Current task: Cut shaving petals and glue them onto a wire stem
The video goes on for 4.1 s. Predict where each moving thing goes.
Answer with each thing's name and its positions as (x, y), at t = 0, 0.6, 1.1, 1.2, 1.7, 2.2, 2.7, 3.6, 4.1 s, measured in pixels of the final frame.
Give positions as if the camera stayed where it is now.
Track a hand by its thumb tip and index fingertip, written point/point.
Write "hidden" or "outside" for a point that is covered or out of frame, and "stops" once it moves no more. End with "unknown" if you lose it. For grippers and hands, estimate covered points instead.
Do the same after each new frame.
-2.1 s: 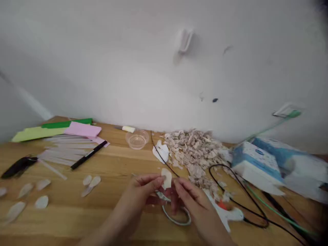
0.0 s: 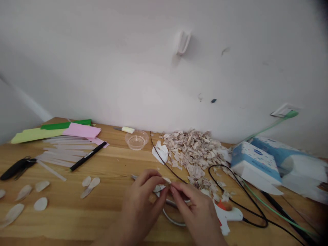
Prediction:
left hand: (163, 187)/(167, 184) (163, 189)/(167, 189) (162, 189)/(167, 190) (162, 189)/(167, 190) (163, 189)/(168, 190) (163, 189)/(167, 192) (165, 193)/(170, 193) (163, 187)/(166, 192) (164, 192)/(169, 197)

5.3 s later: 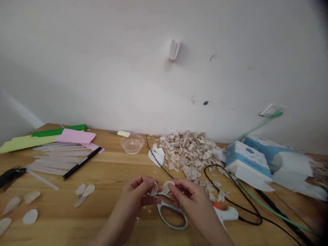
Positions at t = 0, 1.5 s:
pale shaving petal: (168, 187) (161, 190)
left hand: (156, 178)/(155, 187) (157, 189)/(158, 186)
right hand: (170, 186)/(167, 189) (161, 190)/(161, 194)

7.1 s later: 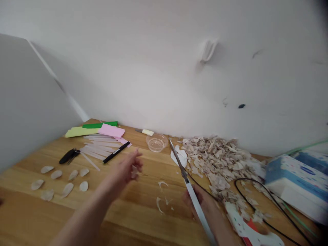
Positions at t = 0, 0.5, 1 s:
silver-handled scissors: (187, 180) (196, 182) (200, 184)
left hand: (139, 152)/(141, 157) (169, 178)/(175, 180) (180, 196)/(178, 187)

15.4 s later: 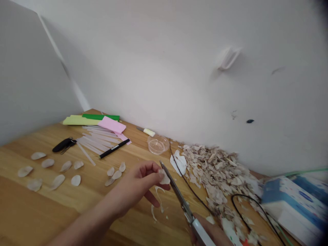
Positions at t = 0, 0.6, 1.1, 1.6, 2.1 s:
silver-handled scissors: hidden (190, 197) (182, 197) stops
pale shaving petal: (164, 178) (154, 170) (119, 174) hidden hidden
left hand: (167, 173)/(164, 179) (153, 168)/(153, 168) (116, 172)/(117, 172) (118, 178)/(128, 167) (122, 177)/(130, 166)

